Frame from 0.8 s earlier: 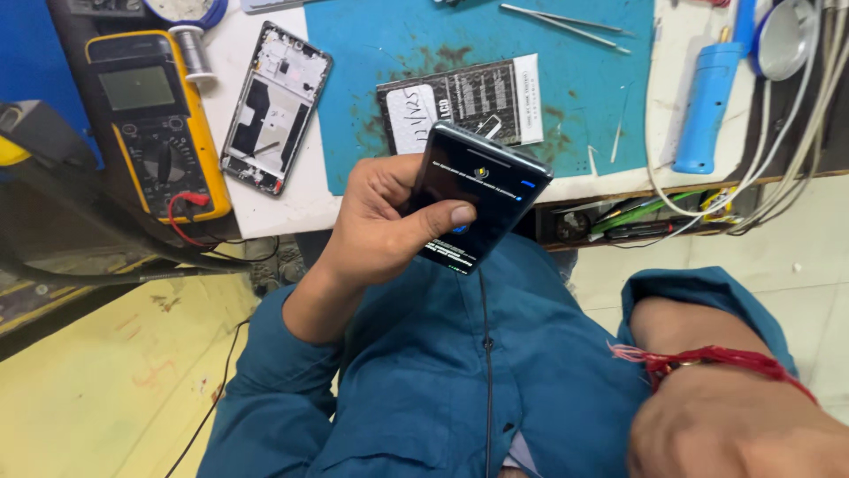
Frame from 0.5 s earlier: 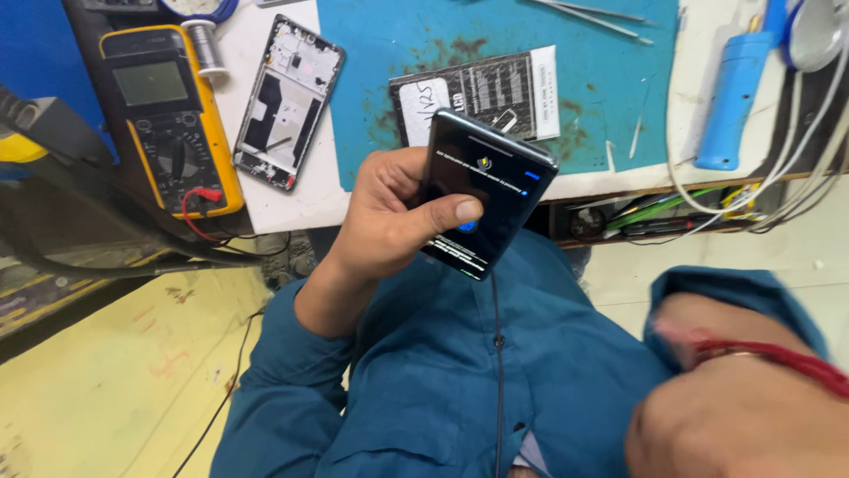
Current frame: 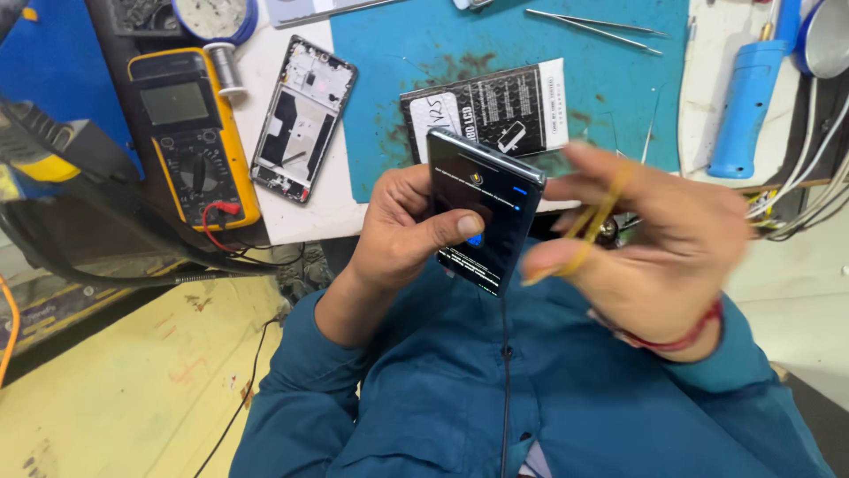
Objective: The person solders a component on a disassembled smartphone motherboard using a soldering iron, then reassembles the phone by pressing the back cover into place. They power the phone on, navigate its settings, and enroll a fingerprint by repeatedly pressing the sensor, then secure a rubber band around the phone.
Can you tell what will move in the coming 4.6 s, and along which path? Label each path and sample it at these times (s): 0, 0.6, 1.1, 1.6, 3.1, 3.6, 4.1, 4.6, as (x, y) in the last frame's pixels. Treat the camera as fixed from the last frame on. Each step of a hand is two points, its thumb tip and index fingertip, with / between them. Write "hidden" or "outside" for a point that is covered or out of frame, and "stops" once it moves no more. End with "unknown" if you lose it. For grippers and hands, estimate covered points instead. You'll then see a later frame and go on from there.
black smartphone with lit screen: (480, 212) (484, 216) (484, 216) (484, 216) (483, 236) (515, 209) (529, 193) (523, 196)
yellow rubber band: (597, 216) (544, 202) (547, 199) (545, 196) (540, 209) (580, 180) (594, 168) (591, 167)
left hand: (473, 224)/(484, 202) (478, 225)/(487, 197) (480, 229)/(487, 198) (477, 222)/(487, 195) (443, 201)/(467, 180) (494, 210)/(501, 166) (506, 204)/(511, 166) (515, 198)/(532, 172)
right hand: (531, 242)/(584, 141) (512, 200)/(537, 196) (513, 198)/(535, 193) (515, 200)/(541, 197) (517, 211)/(536, 207) (573, 170)/(564, 149) (590, 164)/(580, 139) (577, 168)/(574, 150)

